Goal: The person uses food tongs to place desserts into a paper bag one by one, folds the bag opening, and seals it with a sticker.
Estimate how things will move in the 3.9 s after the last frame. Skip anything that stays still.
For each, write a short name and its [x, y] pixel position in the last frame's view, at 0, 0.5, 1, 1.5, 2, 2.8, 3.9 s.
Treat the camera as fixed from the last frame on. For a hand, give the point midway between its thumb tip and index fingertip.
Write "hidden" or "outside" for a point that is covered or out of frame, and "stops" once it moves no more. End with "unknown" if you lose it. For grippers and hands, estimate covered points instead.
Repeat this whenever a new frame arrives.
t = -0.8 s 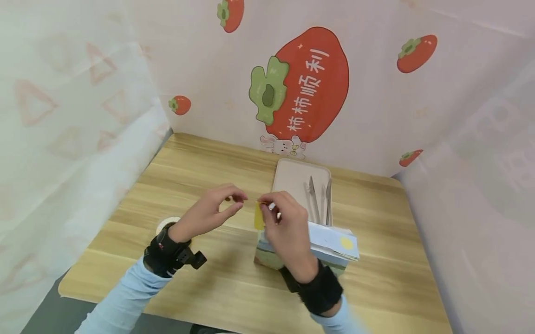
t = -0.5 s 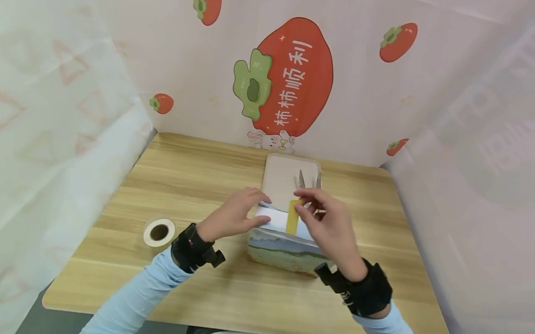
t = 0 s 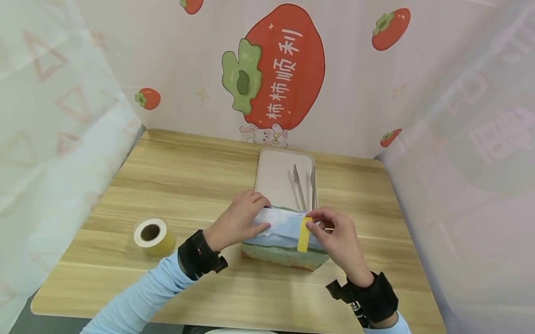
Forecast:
yellow sticker strip: [304, 235] [297, 237] [292, 238] [291, 238] [291, 236] [297, 239] [296, 242]
blue and green printed paper bag: [285, 237] [291, 234] [290, 230] [288, 229] [288, 230] [296, 237] [296, 243]
right hand: [304, 223] [296, 229] [292, 227] [290, 226] [289, 230] [295, 252] [291, 257]

